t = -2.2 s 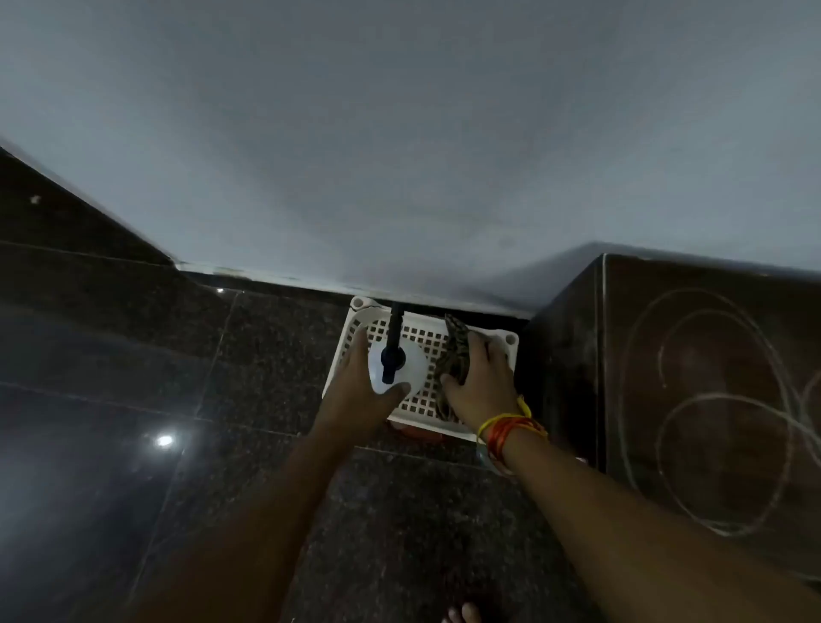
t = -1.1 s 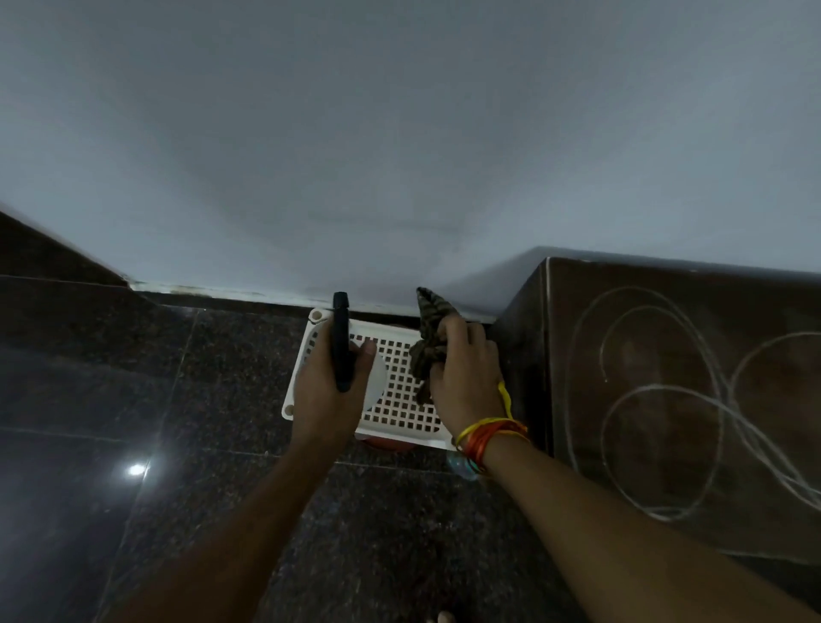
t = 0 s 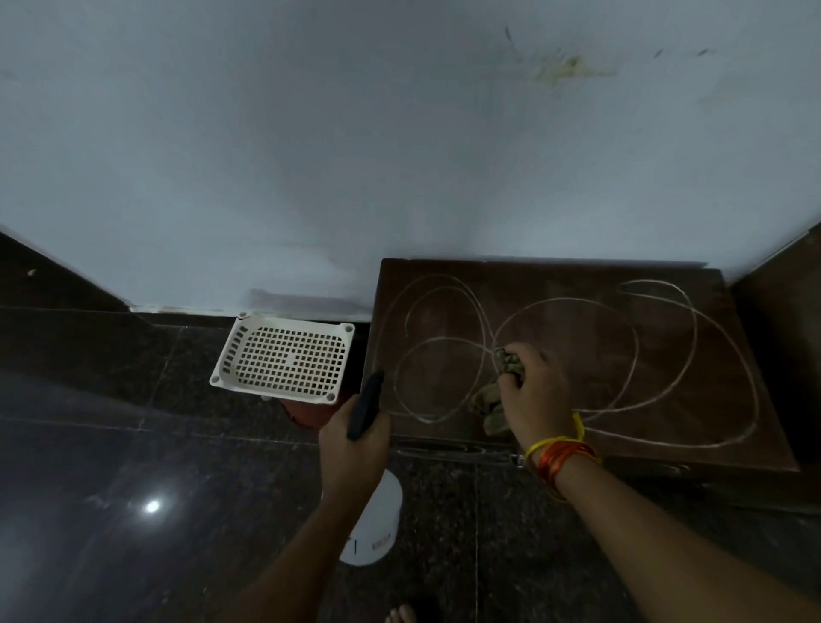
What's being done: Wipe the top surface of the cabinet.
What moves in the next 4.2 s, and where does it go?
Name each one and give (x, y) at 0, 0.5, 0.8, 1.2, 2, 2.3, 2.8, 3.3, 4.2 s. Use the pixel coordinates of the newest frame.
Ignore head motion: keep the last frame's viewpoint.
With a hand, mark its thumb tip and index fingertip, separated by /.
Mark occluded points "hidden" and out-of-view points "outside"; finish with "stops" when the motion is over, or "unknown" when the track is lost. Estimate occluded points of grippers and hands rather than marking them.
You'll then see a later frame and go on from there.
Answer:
white spray bottle with black nozzle: (375, 511) (374, 546) (396, 572) (393, 579) (340, 542) (345, 592) (367, 569) (328, 502) (316, 462)
dark checkered cloth: (495, 396) (500, 407) (529, 416) (526, 418) (454, 394) (454, 402) (468, 397) (429, 356) (397, 327)
left hand: (383, 415)/(384, 425) (395, 436)/(394, 454) (425, 470)/(422, 487) (403, 469)/(400, 484) (344, 426)/(348, 444) (359, 473)/(358, 492) (387, 464)/(385, 485) (339, 415)/(341, 427) (328, 378)/(328, 397)
right hand: (512, 371)/(507, 347) (513, 385)/(512, 360) (545, 396)/(545, 371) (536, 407)/(542, 376) (464, 381)/(470, 351) (461, 390)/(468, 363) (475, 386)/(491, 360) (409, 391)/(412, 363) (383, 365)/(389, 336)

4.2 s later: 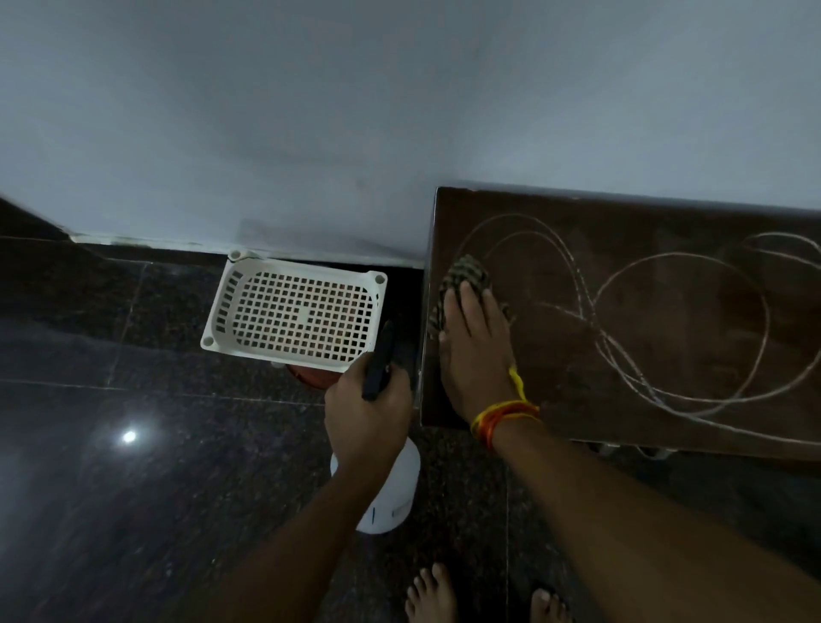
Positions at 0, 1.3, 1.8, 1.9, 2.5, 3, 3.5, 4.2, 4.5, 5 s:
white spray bottle with black nozzle: (391, 484) (385, 388) (396, 366) (395, 367) (382, 349) (380, 336) (377, 399) (419, 457) (449, 469) (486, 436)
dark checkered cloth: (467, 285) (460, 291) (467, 235) (468, 253) (467, 219) (465, 187) (446, 323) (514, 325) (527, 356) (547, 345)
left hand: (395, 365)/(394, 389) (379, 283)/(383, 300) (396, 261)/(402, 278) (396, 265)/(402, 280) (389, 250)/(391, 268) (383, 236)/(387, 253) (381, 296)/(384, 313) (423, 332)/(423, 354) (451, 333)/(457, 354) (483, 304)/(494, 318)
right hand: (447, 336)/(455, 298) (441, 345)/(448, 306) (447, 281)/(453, 253) (447, 300)/(453, 269) (447, 261)/(455, 234) (446, 227)/(453, 196) (422, 388)/(433, 338) (496, 376)/(501, 340) (507, 410)/(516, 369) (521, 404)/(535, 356)

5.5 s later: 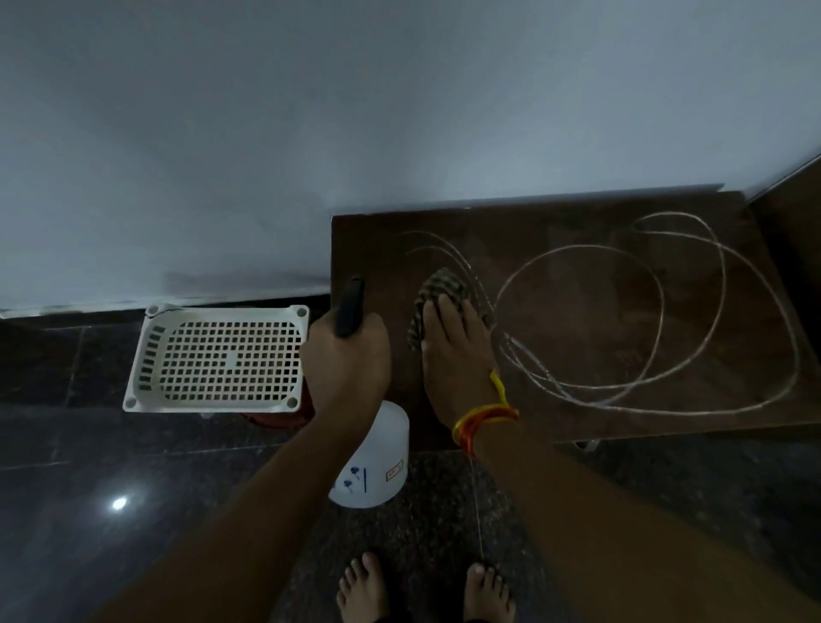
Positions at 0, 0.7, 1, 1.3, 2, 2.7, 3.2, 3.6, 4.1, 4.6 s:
white spray bottle with black nozzle: (378, 451) (371, 408) (364, 384) (366, 381) (373, 393) (407, 402) (417, 420) (439, 465) (454, 493) (446, 512)
dark checkered cloth: (443, 295) (440, 268) (433, 218) (428, 247) (428, 224) (456, 296) (466, 264) (474, 368) (471, 384) (490, 365)
left hand: (365, 319)/(373, 333) (367, 282)/(376, 292) (365, 260)/(373, 273) (368, 260)/(374, 271) (375, 274)/(382, 283) (405, 272)/(412, 280) (416, 288)/(423, 298) (428, 320)/(435, 330) (450, 337)/(460, 350) (443, 357)/(454, 373)
right hand: (429, 348)/(435, 309) (425, 311)/(429, 281) (418, 256)/(425, 234) (413, 290)/(417, 263) (415, 261)/(420, 233) (440, 344)/(442, 308) (451, 310)/(454, 278) (449, 432)/(466, 382) (452, 459)/(462, 405) (479, 425)/(480, 376)

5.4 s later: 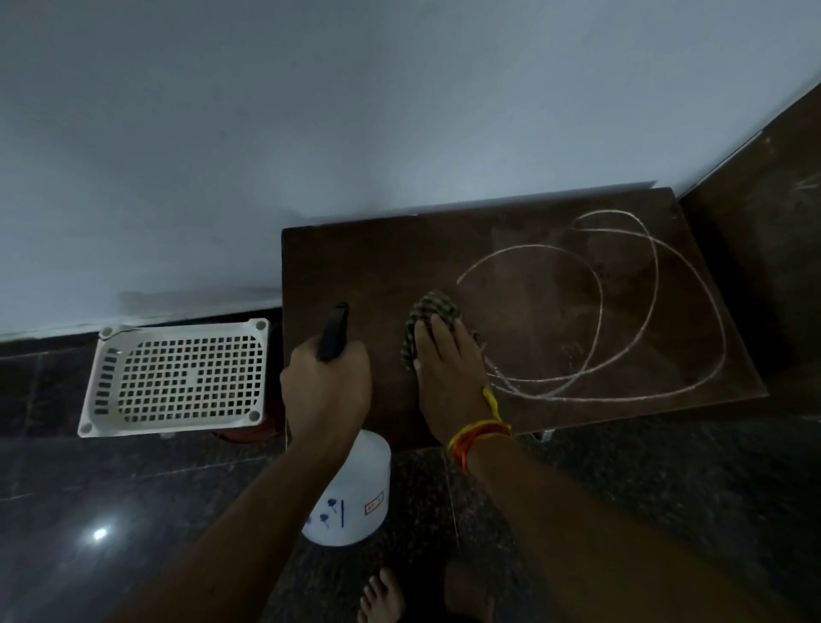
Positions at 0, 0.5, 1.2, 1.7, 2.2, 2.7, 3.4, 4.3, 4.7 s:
white spray bottle with black nozzle: (357, 484) (357, 446) (371, 395) (375, 397) (382, 450) (411, 533) (482, 521) (482, 453) (480, 424)
dark checkered cloth: (434, 317) (435, 321) (425, 223) (421, 221) (438, 325) (452, 391) (474, 351) (485, 290) (492, 301)
left hand: (350, 346)/(358, 356) (353, 319)/(360, 328) (356, 277)/(363, 284) (356, 282)/(361, 287) (364, 320)/(370, 327) (394, 380)/(403, 391) (453, 369)/(465, 378) (463, 323)/(470, 324) (461, 303)/(466, 305)
right hand: (421, 367)/(424, 328) (419, 368)/(423, 327) (414, 261)/(417, 234) (413, 258)/(412, 229) (428, 379)/(429, 336) (442, 460)/(441, 406) (467, 409)/(466, 363) (471, 333)/(473, 297) (480, 348)/(482, 310)

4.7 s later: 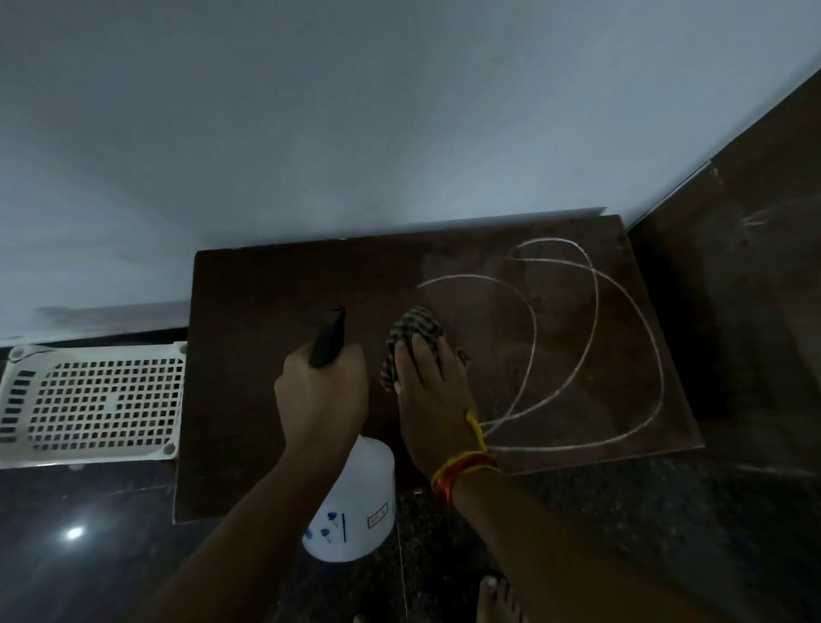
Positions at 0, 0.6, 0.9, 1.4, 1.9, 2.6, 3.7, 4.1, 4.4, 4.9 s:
white spray bottle with black nozzle: (358, 495) (361, 467) (366, 468) (396, 546) outside (609, 620) outside outside outside (648, 551)
dark checkered cloth: (418, 335) (413, 272) (413, 252) (430, 384) (478, 437) (686, 374) (670, 368) (701, 357) (755, 357) (742, 316)
left hand: (356, 350)/(357, 355) (357, 337)/(359, 339) (355, 335)/(354, 335) (376, 387)/(383, 395) (467, 437)/(473, 452) (580, 448)/(603, 477) (522, 556)/(541, 587) (551, 537)/(570, 583) (620, 527)/(641, 574) (635, 387)/(651, 418)
right hand: (403, 386)/(407, 345) (399, 312)/(403, 284) (404, 294)/(406, 262) (419, 445)/(419, 396) (466, 507)/(466, 461) (673, 416)/(682, 371) (662, 398)/(673, 353) (694, 381)/(711, 339) (747, 378)/(767, 338) (730, 347)/(746, 303)

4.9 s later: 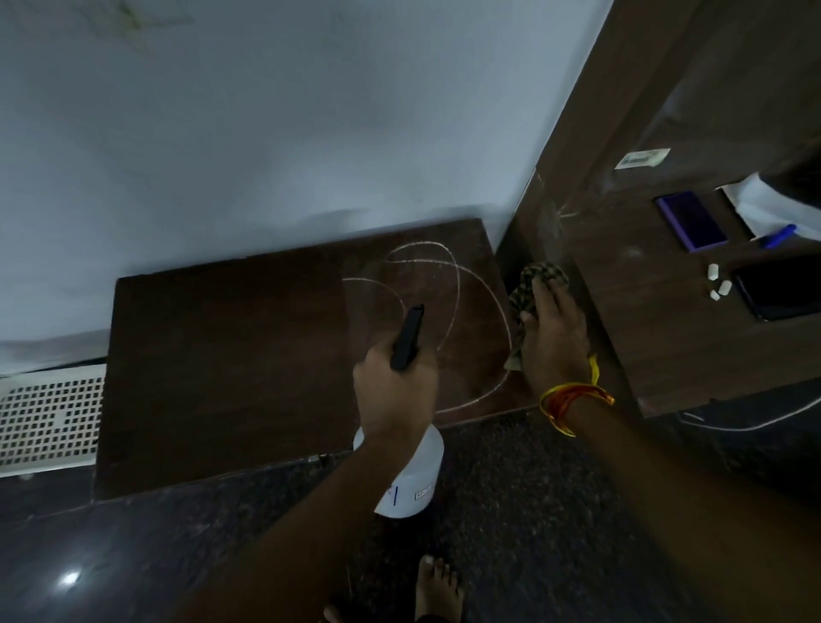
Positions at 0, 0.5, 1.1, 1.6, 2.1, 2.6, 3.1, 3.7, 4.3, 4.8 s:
white spray bottle with black nozzle: (418, 469) (329, 537) (297, 488) (289, 449) (280, 417) (273, 391) (277, 379) (275, 363) (288, 367) (315, 417)
dark checkered cloth: (536, 290) (387, 379) (372, 361) (370, 354) (364, 333) (357, 302) (348, 272) (342, 263) (357, 264) (374, 341)
left hand: (419, 349)/(424, 370) (320, 427)/(320, 450) (287, 379)/(290, 395) (282, 342)/(286, 348) (280, 316)/(280, 318) (278, 291)/(276, 293) (280, 285)/(275, 282) (271, 275)/(264, 271) (282, 275)/(277, 272) (301, 317)/(299, 316)
right hand: (530, 315)/(539, 280) (384, 440)/(378, 398) (361, 407)/(361, 370) (360, 403)/(359, 365) (350, 382)/(353, 343) (346, 342)/(350, 309) (340, 309)/(342, 279) (333, 300)/(335, 272) (354, 298)/(354, 274) (368, 383)/(368, 352)

